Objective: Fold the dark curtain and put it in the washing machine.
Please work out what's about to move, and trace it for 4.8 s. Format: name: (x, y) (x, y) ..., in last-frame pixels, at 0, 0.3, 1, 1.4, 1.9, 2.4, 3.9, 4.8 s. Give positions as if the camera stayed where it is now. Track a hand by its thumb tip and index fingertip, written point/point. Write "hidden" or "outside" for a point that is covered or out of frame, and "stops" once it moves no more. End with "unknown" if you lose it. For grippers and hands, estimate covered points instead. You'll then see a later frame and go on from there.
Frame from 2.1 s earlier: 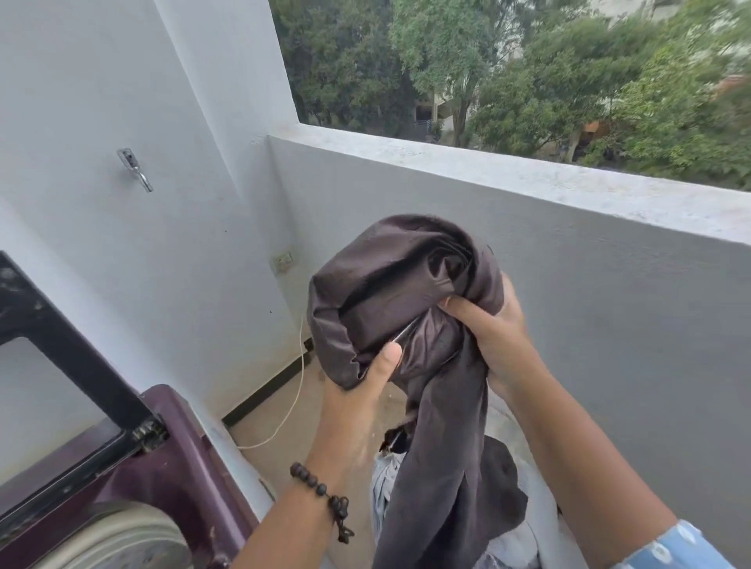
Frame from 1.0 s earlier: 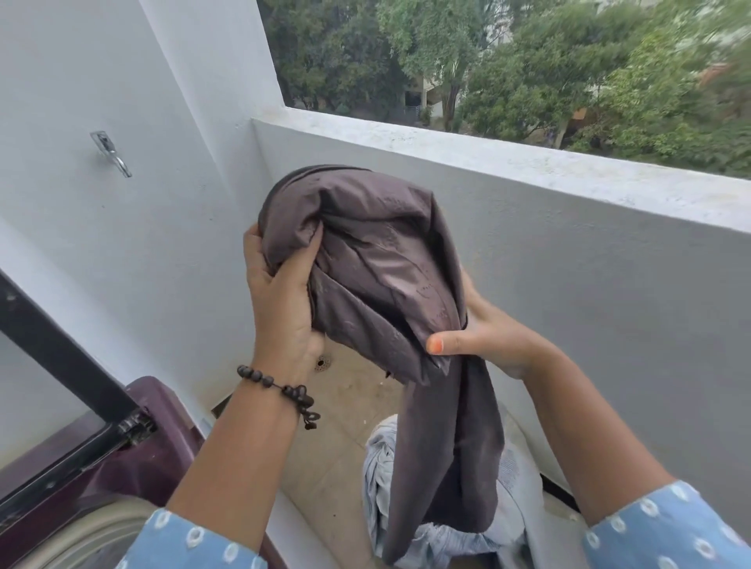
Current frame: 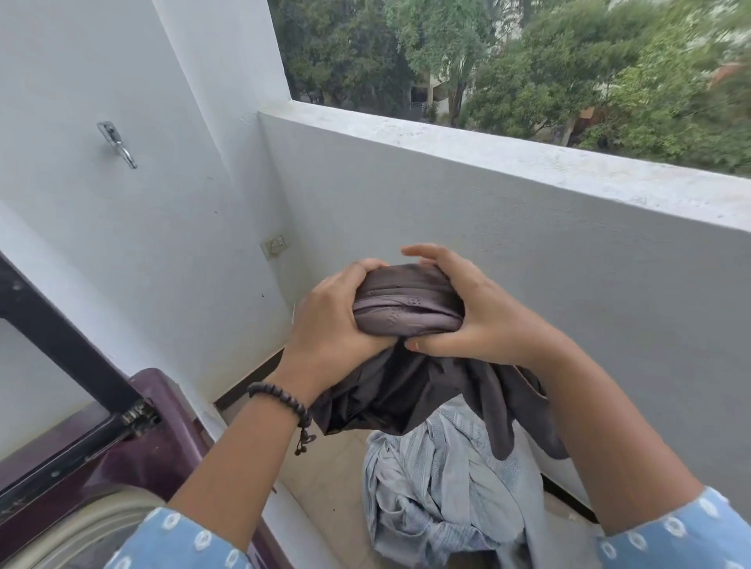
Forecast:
dark brown curtain: (411, 352) (388, 304) (405, 319) (412, 348) (390, 292) (420, 311) (360, 361) outside
left hand: (411, 331)/(393, 267) (341, 254)/(314, 228) (362, 386)/(333, 239) (409, 347)/(389, 270) (343, 280)/(312, 249) (379, 325)/(313, 232) (321, 362)/(289, 296) outside
right hand: (412, 342)/(399, 257) (441, 358)/(442, 242) (430, 323)/(424, 263) (417, 322)/(401, 261) (439, 363)/(437, 274) (451, 311)/(470, 240) (388, 361)/(397, 306) outside

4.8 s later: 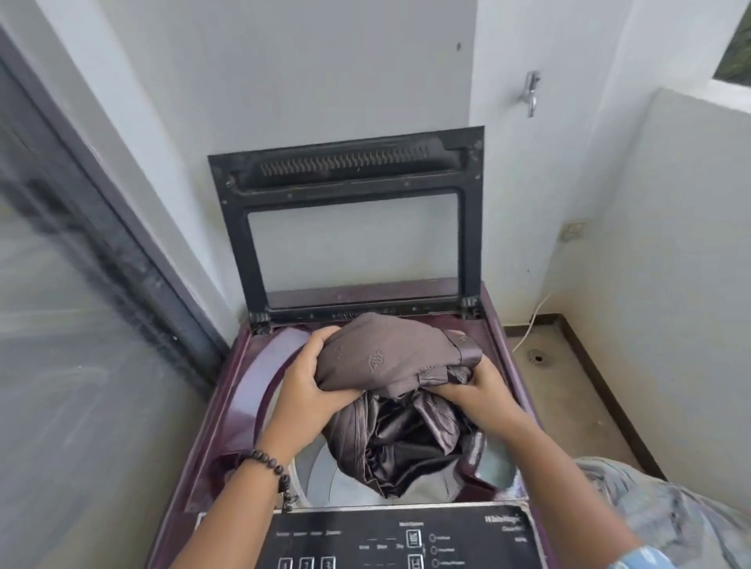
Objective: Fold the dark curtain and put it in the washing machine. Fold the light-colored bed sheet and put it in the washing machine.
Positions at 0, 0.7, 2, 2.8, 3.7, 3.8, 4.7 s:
dark brown curtain: (393, 399) (376, 458) (375, 423) (383, 429) (383, 429) (383, 429) hidden
left hand: (366, 391)/(347, 333) (347, 440)/(336, 407) (339, 403)/(332, 423) (362, 391)/(346, 385) (606, 391)/(601, 364) (640, 411)/(638, 386) (695, 531)/(698, 517)
right hand: (422, 387)/(430, 355) (383, 443)/(397, 412) (391, 384)/(401, 393) (382, 377)/(396, 369) (600, 405)/(606, 393) (633, 430)/(639, 421) (713, 561)/(717, 560)

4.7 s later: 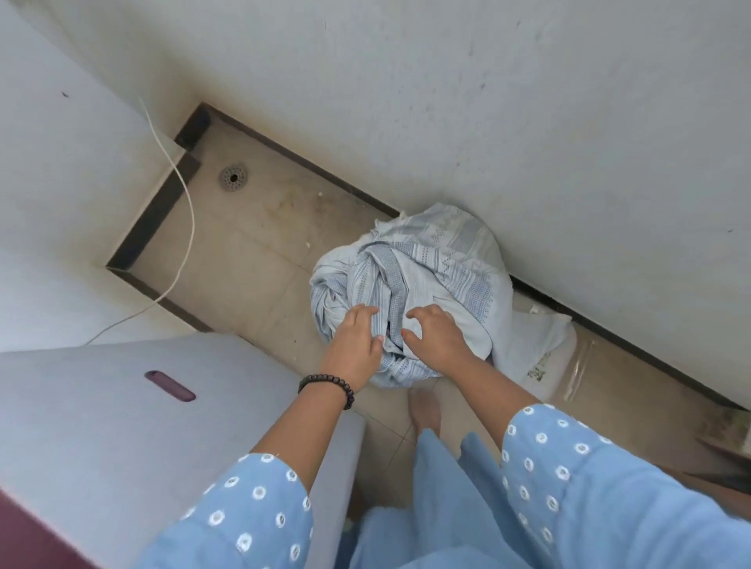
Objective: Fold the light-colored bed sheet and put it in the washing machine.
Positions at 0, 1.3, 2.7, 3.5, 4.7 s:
light blue patterned bed sheet: (408, 291) (419, 297) outside hidden outside
left hand: (375, 333)/(375, 307) (393, 323)/(379, 278) unknown
right hand: (403, 329)/(409, 312) (424, 304)/(417, 303) unknown

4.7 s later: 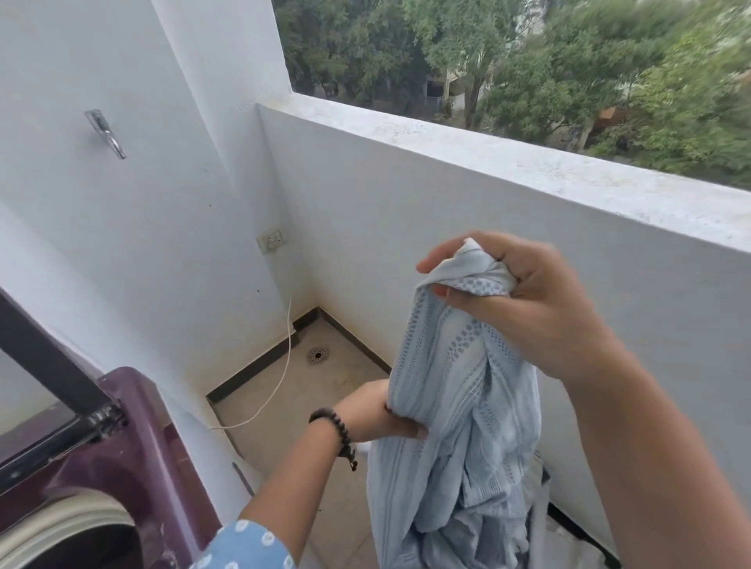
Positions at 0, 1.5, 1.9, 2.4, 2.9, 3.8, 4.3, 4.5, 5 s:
light blue patterned bed sheet: (460, 411) (442, 392) (426, 435) (434, 400) (445, 407) (462, 468) (436, 507) (377, 525) (363, 512)
left hand: (425, 432)/(423, 400) (355, 315)/(353, 327) (425, 340)/(422, 313) (397, 415)/(395, 390) (340, 305)/(356, 302) (397, 315)/(406, 344) (385, 340)/(384, 355) (362, 360)/(377, 365) (255, 405)/(282, 371)
right hand: (430, 289)/(423, 273) (488, 324)/(496, 234) (408, 356)/(397, 344) (447, 282)/(427, 265) (451, 292)/(464, 234) (419, 384)/(388, 376) (404, 399)/(377, 365) (338, 446)/(372, 320) (441, 423)/(461, 446)

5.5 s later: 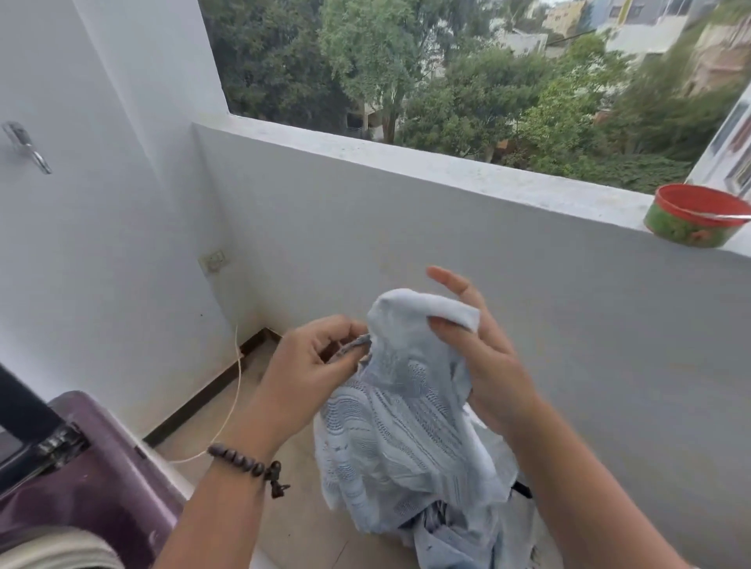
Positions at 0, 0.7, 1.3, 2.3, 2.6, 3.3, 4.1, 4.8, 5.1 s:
light blue patterned bed sheet: (411, 428) (465, 393) (431, 438) (455, 434) (503, 389) (505, 362) (465, 391) (436, 393) (425, 402)
left hand: (376, 344)/(383, 344) (417, 421)/(421, 420) (414, 340)/(404, 320) (420, 338)/(415, 319) (426, 384)/(429, 390) (369, 309)/(381, 331) (425, 352)/(431, 336) (420, 265)/(433, 261) (415, 342)/(398, 315)
right hand: (429, 324)/(425, 275) (475, 267)/(470, 243) (428, 354)/(422, 351) (421, 342)/(442, 348) (477, 290)/(501, 266) (619, 218)/(600, 203) (449, 298)/(448, 282) (423, 343)/(427, 317) (411, 312)/(417, 295)

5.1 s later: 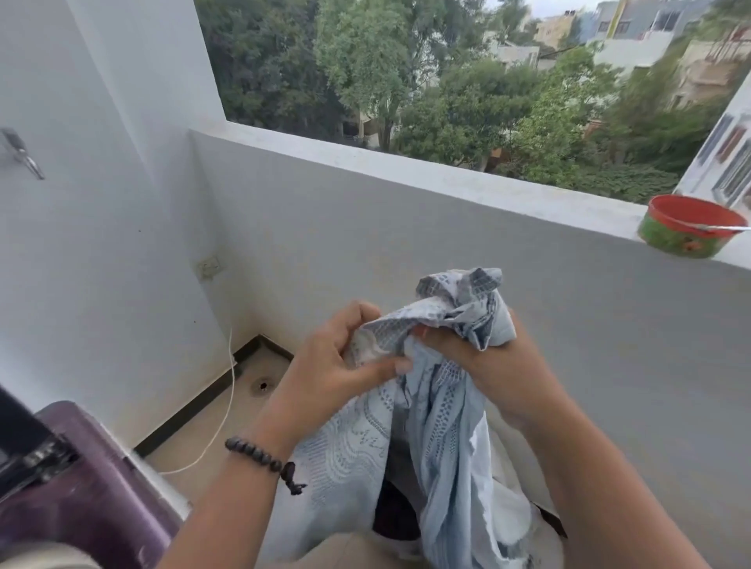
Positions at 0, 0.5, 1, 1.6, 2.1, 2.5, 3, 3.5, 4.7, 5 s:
light blue patterned bed sheet: (422, 422) (446, 394) (427, 431) (457, 392) (416, 410) (419, 430) (438, 390) (471, 461) (511, 344) (499, 331)
left hand: (413, 360)/(395, 332) (343, 342)/(345, 361) (401, 348)/(391, 342) (358, 386)/(347, 381) (358, 307)/(375, 308) (411, 374)/(397, 325) (350, 318)/(359, 324) (498, 368)/(444, 289) (491, 306)/(521, 166) (455, 278)/(472, 195)
right hand: (409, 330)/(415, 314) (491, 289)/(496, 261) (405, 357)/(409, 331) (506, 282)/(509, 254) (411, 335)/(424, 301) (395, 349)/(401, 325) (476, 312)/(480, 286) (425, 399)/(421, 310) (453, 289)/(453, 275) (458, 279)/(447, 215)

